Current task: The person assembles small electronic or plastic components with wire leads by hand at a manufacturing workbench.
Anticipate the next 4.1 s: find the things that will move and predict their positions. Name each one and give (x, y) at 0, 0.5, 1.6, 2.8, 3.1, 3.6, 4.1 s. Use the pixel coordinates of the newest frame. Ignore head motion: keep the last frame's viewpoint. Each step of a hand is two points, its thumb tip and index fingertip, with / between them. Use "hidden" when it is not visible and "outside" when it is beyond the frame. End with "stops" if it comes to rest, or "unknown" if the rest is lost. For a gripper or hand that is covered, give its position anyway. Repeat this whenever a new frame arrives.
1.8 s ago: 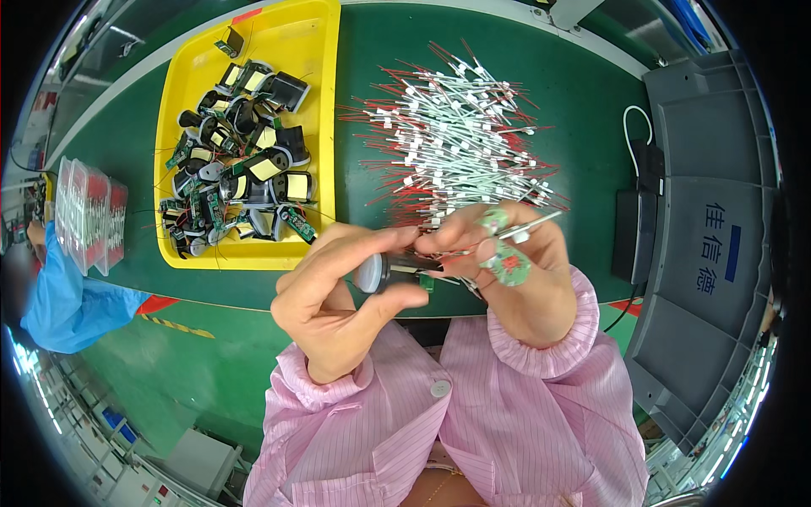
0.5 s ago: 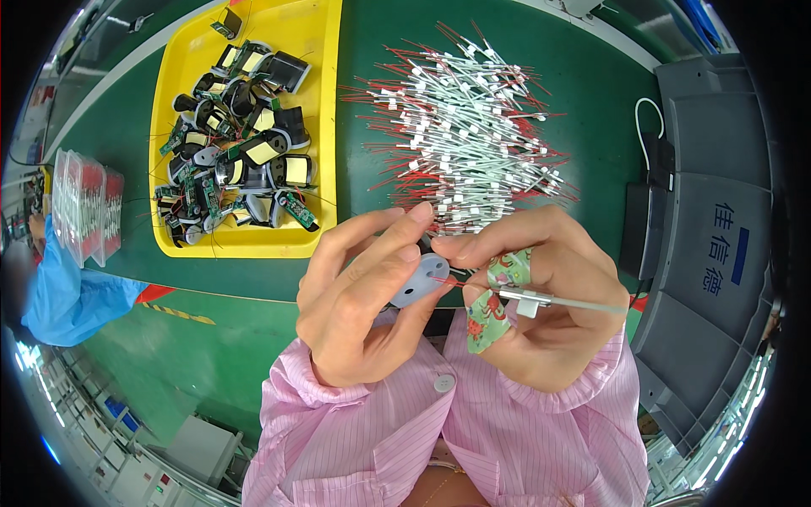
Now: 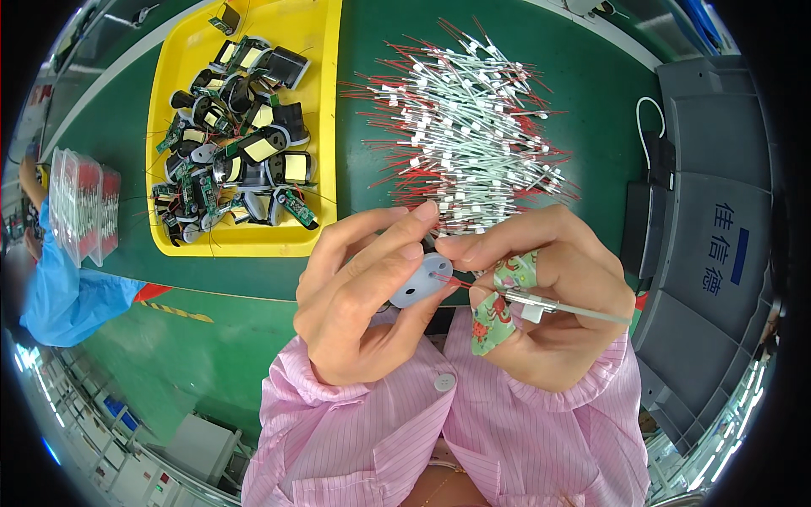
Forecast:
white stem with red wire leads: (533, 303) (537, 283) (493, 317) (506, 307) (505, 305) (480, 304) (456, 267)
right hand: (468, 291)/(484, 283) (471, 282)/(488, 275) (455, 290)/(482, 277) (459, 290)/(486, 287) (463, 290)/(488, 290) (449, 286)/(464, 267) (477, 274)/(474, 261)

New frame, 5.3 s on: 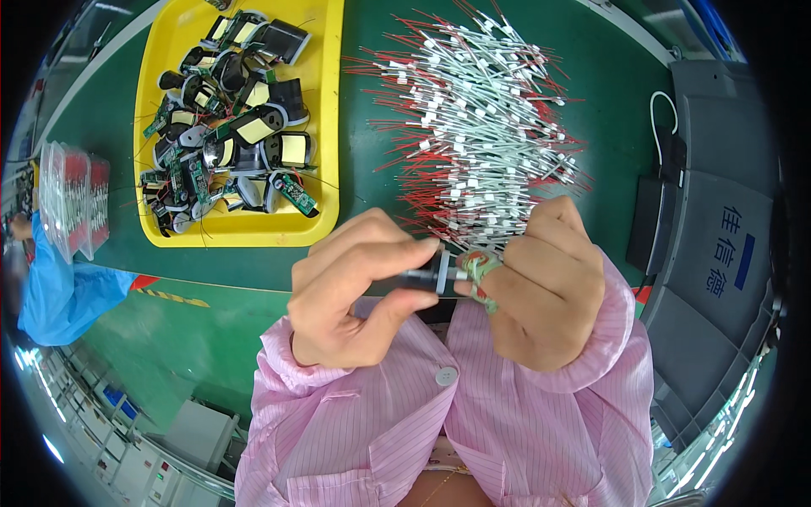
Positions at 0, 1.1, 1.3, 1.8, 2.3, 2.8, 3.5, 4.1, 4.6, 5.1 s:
black battery module with circuit board and gray cap: (291, 193) (281, 210) (287, 237) (279, 255) (325, 261) (377, 306) (393, 241) (434, 298) (435, 303) (432, 306)
white stem with red wire leads: hidden hidden (429, 247) (419, 240) (434, 226) (509, 289) (545, 214) (557, 303) (536, 326) (520, 337)
left hand: (434, 289)/(428, 238) (286, 227)/(256, 181) (270, 258)/(284, 191) (237, 247)/(259, 217) (397, 241)/(386, 194) (438, 288)/(448, 273) (417, 263)/(399, 183) (455, 318)/(441, 264) (457, 312)/(446, 270) (452, 307)/(445, 276)
right hand: (477, 298)/(486, 281) (465, 274)/(464, 269) (457, 267)/(456, 260) (445, 260)/(445, 250) (460, 235)/(456, 218) (473, 317)/(468, 249) (497, 239)/(501, 211) (490, 314)/(517, 296) (482, 313)/(508, 303) (474, 313)/(518, 320)

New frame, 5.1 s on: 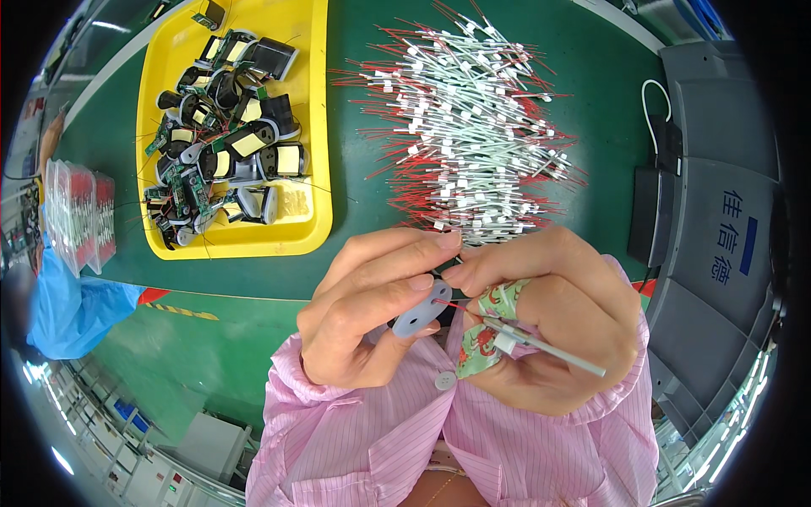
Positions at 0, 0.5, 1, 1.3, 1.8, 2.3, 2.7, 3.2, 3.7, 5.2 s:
black battery module with circuit board and gray cap: (419, 307) (419, 308) (407, 304) (398, 309) (393, 271) (389, 275) (401, 259) hidden hidden hidden
black battery module with circuit board and gray cap: (285, 158) (285, 158) (285, 158) (285, 158) (285, 158) (285, 158) (285, 158) (267, 174) (248, 220) (376, 307)
white stem with red wire leads: (508, 335) (491, 347) (446, 291) (448, 299) (443, 264) (430, 275) (446, 258) hidden hidden hidden
white stem with red wire leads: hidden hidden hidden hidden hidden hidden hidden hidden (446, 255) (523, 259)
left hand: (442, 308)/(427, 275) (440, 307)/(423, 278) (415, 303)/(412, 257) (438, 344)/(415, 259) (406, 291)/(390, 238) (401, 286)/(394, 243) (406, 283)/(401, 210) (282, 189)/(272, 174) (244, 258)/(202, 197) (441, 293)/(430, 275)
right hand: (460, 312)/(505, 318) (456, 308)/(492, 315) (472, 314)/(468, 295) (480, 298)/(475, 289) (461, 273)/(448, 251) (462, 292)/(459, 267) (465, 271)/(485, 268) outside (467, 265)/(472, 260) (460, 305)/(464, 292)

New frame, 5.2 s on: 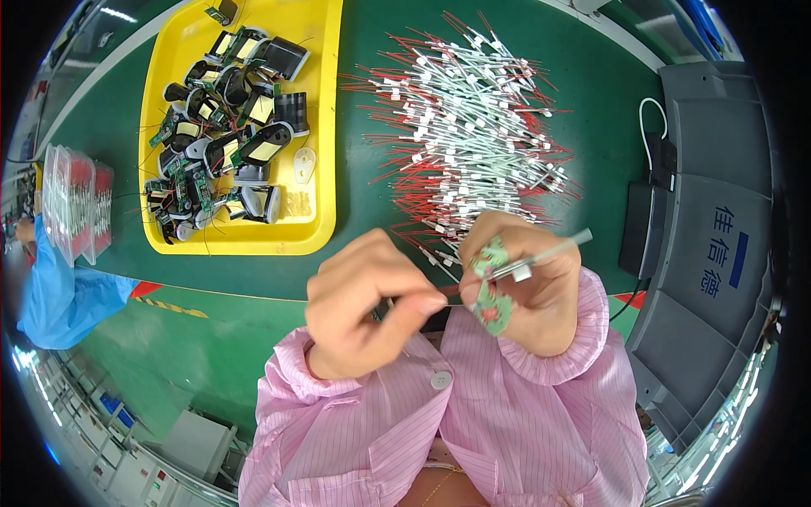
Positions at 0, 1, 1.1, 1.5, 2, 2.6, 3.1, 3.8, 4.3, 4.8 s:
black battery module with circuit board and gray cap: (380, 308) (392, 241) (393, 250) (415, 276) (415, 284) (425, 287) (422, 284) (423, 285) (408, 280) (410, 269)
white stem with red wire leads: (521, 266) (509, 249) (509, 242) (541, 283) (523, 316) (500, 322) (492, 319) (480, 320) (453, 283) (448, 276)
left hand: (443, 296)/(433, 279) (408, 257)/(395, 190) (426, 273)/(373, 178) (432, 282)/(425, 244) (429, 289)/(425, 253) (420, 282)/(430, 259) (415, 276)/(424, 261) (420, 279)/(426, 264) (432, 292)/(414, 226) (434, 296)/(415, 246)
right hand: (460, 309)/(464, 296) (462, 280)/(458, 261) (466, 270)/(462, 253) (477, 290)/(483, 277) (462, 303)/(489, 291) (447, 310)/(502, 302) (443, 308)/(497, 303) (442, 304)/(485, 295) (479, 287)/(472, 280) (486, 295)/(480, 266)

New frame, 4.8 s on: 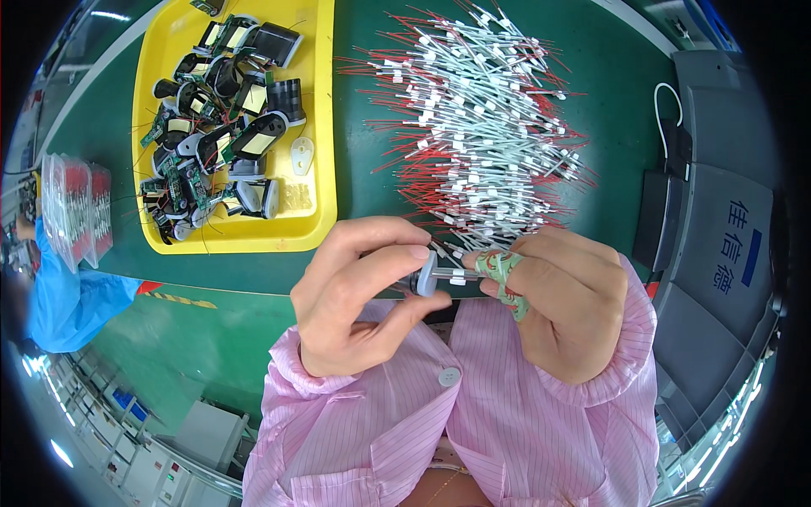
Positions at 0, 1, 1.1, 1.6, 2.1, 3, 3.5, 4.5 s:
black battery module with circuit board and gray cap: (416, 273) (420, 275) (416, 274) (409, 251) (418, 271) (434, 262) (424, 252) (417, 257)
white stem with red wire leads: (457, 275) (461, 279) (458, 281) (452, 288) (455, 345) (458, 339) (449, 327) (446, 335)
left hand: (442, 295)/(421, 245) (435, 292)/(422, 238) (429, 301)/(418, 243) (438, 317)/(396, 209) (452, 328)/(444, 243) (453, 330)/(463, 255) (445, 316)/(450, 241) (438, 300)/(452, 250)
right hand: (499, 294)/(493, 265) (467, 282)/(497, 286) (464, 280)/(496, 288) (449, 297)/(478, 295) (476, 302)/(462, 286) (466, 307)/(499, 293) (460, 295)/(483, 282) (444, 314)/(482, 293)

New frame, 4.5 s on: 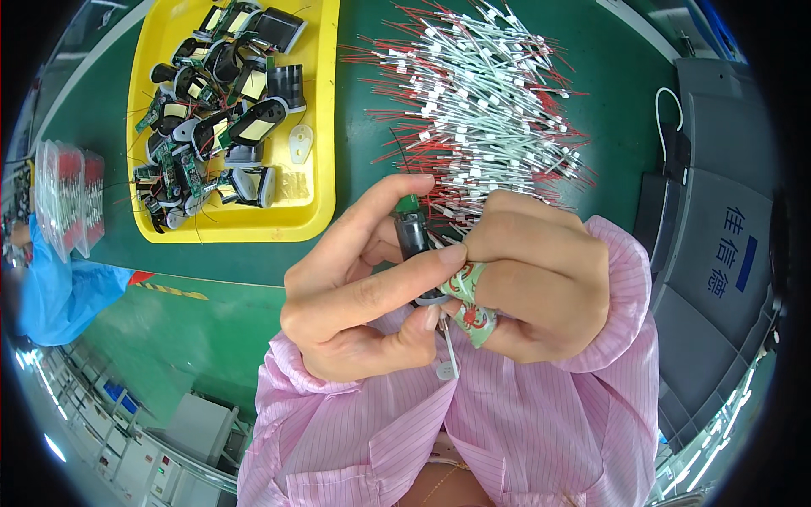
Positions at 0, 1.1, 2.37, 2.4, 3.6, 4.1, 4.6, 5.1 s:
black battery module with circuit board and gray cap: (418, 250) (424, 263) (421, 259) (421, 259) (441, 274) outside outside outside
white stem with red wire leads: (446, 331) (435, 343) (443, 348) (443, 348) (464, 349) outside outside outside
left hand: (438, 295)/(455, 243) (422, 329)/(441, 249) (446, 339)/(459, 273) (446, 338)/(458, 271) (455, 344)/(455, 262) unknown
right hand: (444, 309)/(484, 288) (461, 317)/(456, 288) (479, 327)/(470, 306) (479, 327)/(469, 305) (454, 328)/(479, 297) outside outside outside

